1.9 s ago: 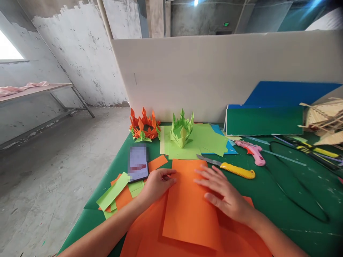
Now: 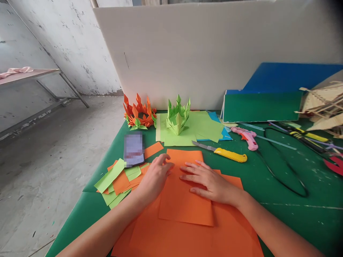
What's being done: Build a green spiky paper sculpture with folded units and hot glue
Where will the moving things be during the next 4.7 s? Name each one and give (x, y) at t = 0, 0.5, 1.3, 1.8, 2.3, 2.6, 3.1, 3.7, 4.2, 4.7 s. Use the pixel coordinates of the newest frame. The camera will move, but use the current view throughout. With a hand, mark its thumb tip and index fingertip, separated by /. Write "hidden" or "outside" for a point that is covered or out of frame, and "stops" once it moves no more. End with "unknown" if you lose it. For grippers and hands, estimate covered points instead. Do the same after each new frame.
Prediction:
left hand: (167, 170)/(176, 170) (194, 203)/(182, 179) (191, 203)/(201, 195) (193, 209)/(206, 207) (159, 176)/(163, 177) (161, 202)/(170, 185) (157, 202)/(170, 183) (155, 202)/(169, 185) (157, 201)/(170, 185) (158, 200)/(166, 187)
right hand: (190, 192)/(179, 179) (199, 175)/(208, 175) (200, 155)/(209, 159) (200, 153)/(208, 158) (190, 199)/(176, 185) (183, 211)/(169, 196) unknown

